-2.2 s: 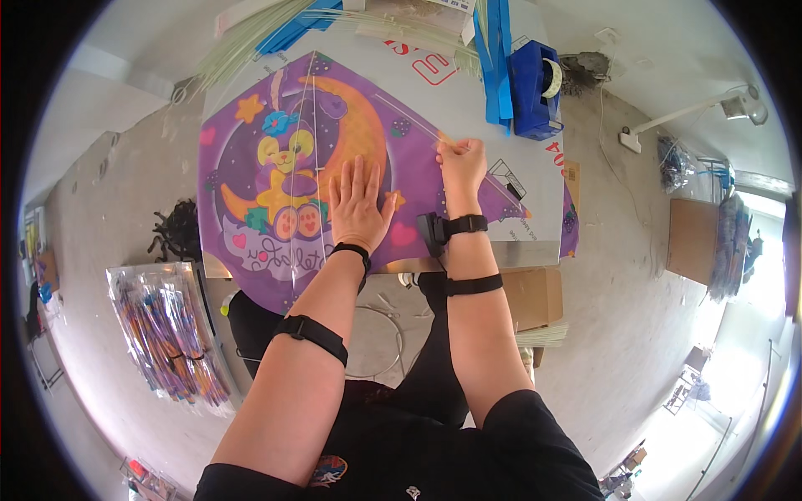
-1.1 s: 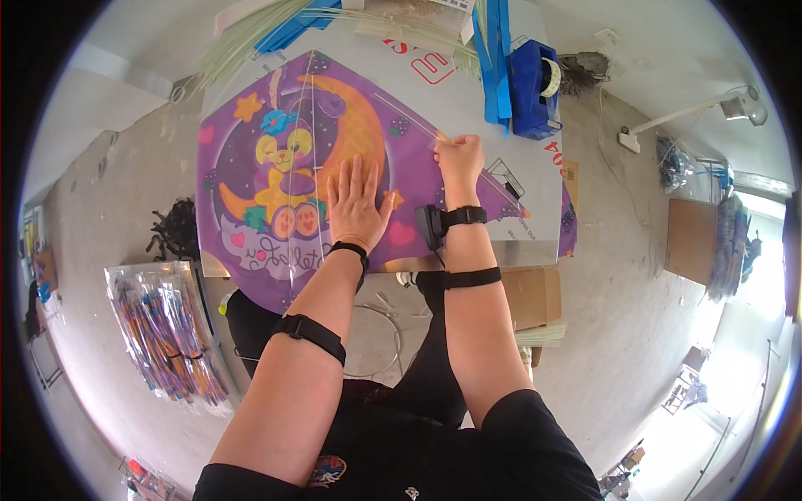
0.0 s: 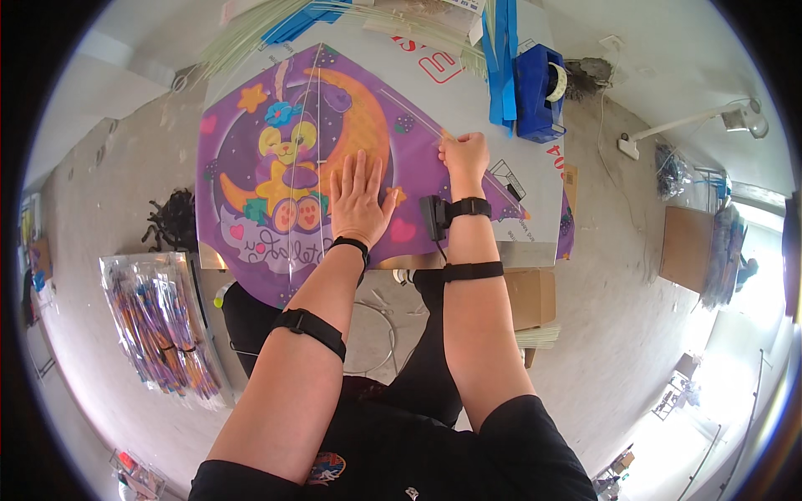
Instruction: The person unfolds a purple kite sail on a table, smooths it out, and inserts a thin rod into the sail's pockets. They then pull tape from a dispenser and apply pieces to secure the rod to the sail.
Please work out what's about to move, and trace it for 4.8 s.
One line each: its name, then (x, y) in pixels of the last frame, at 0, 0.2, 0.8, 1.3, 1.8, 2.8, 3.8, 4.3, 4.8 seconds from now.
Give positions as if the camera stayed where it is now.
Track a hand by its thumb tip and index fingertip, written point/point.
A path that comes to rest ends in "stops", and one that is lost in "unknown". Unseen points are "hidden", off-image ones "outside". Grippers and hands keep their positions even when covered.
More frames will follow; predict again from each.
purple printed kite sail: (320, 175) (320, 175) (320, 175) (320, 175) (320, 175) (320, 175) (386, 195) (347, 196) (334, 196)
thin white kite rod: (294, 165) (294, 165) (294, 165) (294, 165) (294, 165) (368, 171) (301, 130) (277, 133) (262, 138)
left hand: (392, 191)/(378, 157) (393, 191)/(378, 157) (393, 191)/(377, 157) (393, 191)/(377, 157) (390, 190)/(374, 157) (375, 210)/(359, 201) (250, 167)/(250, 164) (241, 156)/(241, 158) (241, 150)/(239, 148)
right hand: (448, 139)/(457, 142) (445, 134)/(455, 140) (454, 135)/(477, 138) (440, 144)/(477, 137) (423, 162)/(452, 131) (477, 193)/(499, 164) (503, 207)/(519, 177) (351, 108)/(342, 90) (340, 105)/(339, 98)

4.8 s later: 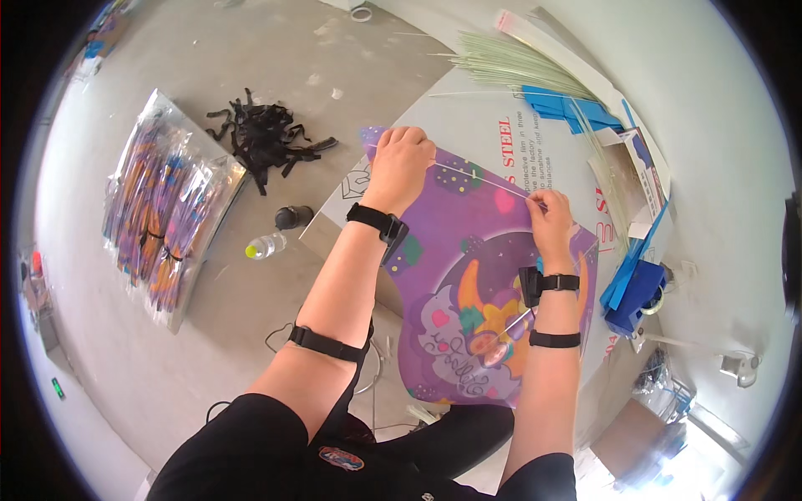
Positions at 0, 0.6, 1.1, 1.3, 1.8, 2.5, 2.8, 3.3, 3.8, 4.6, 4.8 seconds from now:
thin white kite rod: (454, 169) (477, 187) (469, 172) (471, 173) (471, 176) (466, 183) (463, 183) (461, 176) (471, 175) (465, 185) (465, 188)
left hand: (430, 162)/(430, 158) (471, 206)/(486, 182) (462, 192)/(484, 181) (461, 193)/(483, 182) (473, 201)/(489, 187) (480, 188)/(480, 190) (484, 194)/(484, 194) (476, 191)/(485, 190) (468, 192)/(483, 187) (477, 195)/(481, 190) (480, 196)/(480, 195)
right hand: (529, 204)/(534, 200) (547, 224)/(551, 222) (536, 216)/(540, 214) (538, 217)/(542, 216) (539, 218)/(543, 217) (543, 223)/(548, 222) (544, 230)/(548, 231) (537, 225)/(542, 228) stops

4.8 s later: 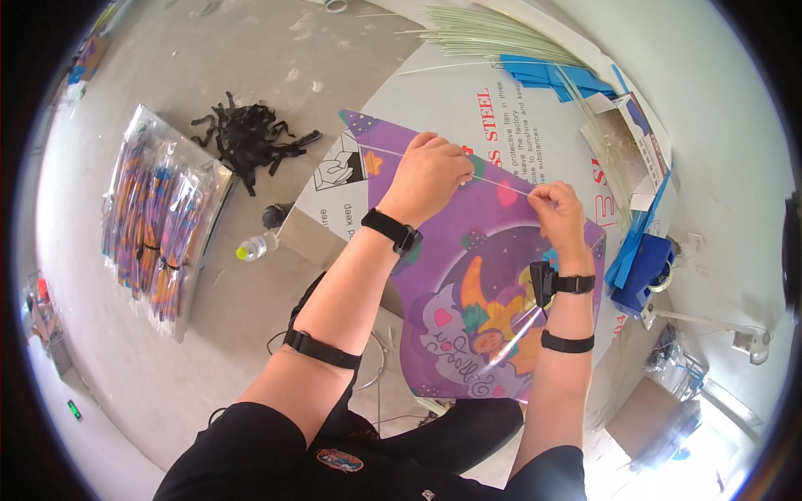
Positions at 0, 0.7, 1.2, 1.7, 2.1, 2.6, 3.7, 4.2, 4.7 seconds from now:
thin white kite rod: (447, 168) (443, 160) (445, 154) (450, 150) (442, 150) (443, 164) (440, 159) (440, 157) (446, 151)
left hand: (464, 175)/(463, 174) (449, 167)/(464, 166) (448, 171)/(464, 164) (448, 170)/(464, 163) (446, 170)/(461, 163) (462, 176)/(469, 163) (467, 177)/(471, 170) (449, 163)/(459, 156) (440, 161)/(452, 157)

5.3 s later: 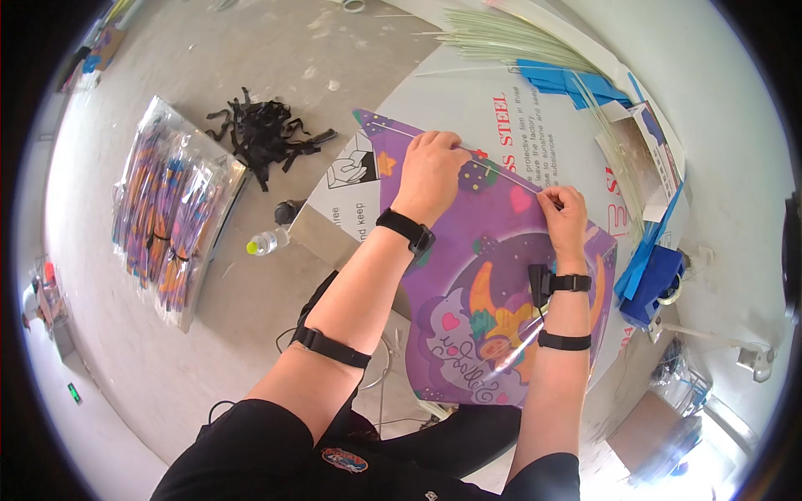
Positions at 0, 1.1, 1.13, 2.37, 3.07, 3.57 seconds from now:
purple printed kite sail: (497, 281) (506, 285) (506, 283) (548, 312) (541, 295) (550, 328)
thin white kite rod: (459, 154) (475, 163) stops
left hand: (448, 163)/(466, 157) (442, 159)/(457, 155) (441, 159)/(457, 155) (442, 144)/(458, 133) (448, 143)/(461, 136) (435, 147)/(463, 129)
right hand: (539, 197)/(544, 197) (572, 224)/(574, 212) (570, 226)/(572, 213) (643, 283)/(647, 278) (633, 209)/(633, 209) (645, 292)/(644, 292)

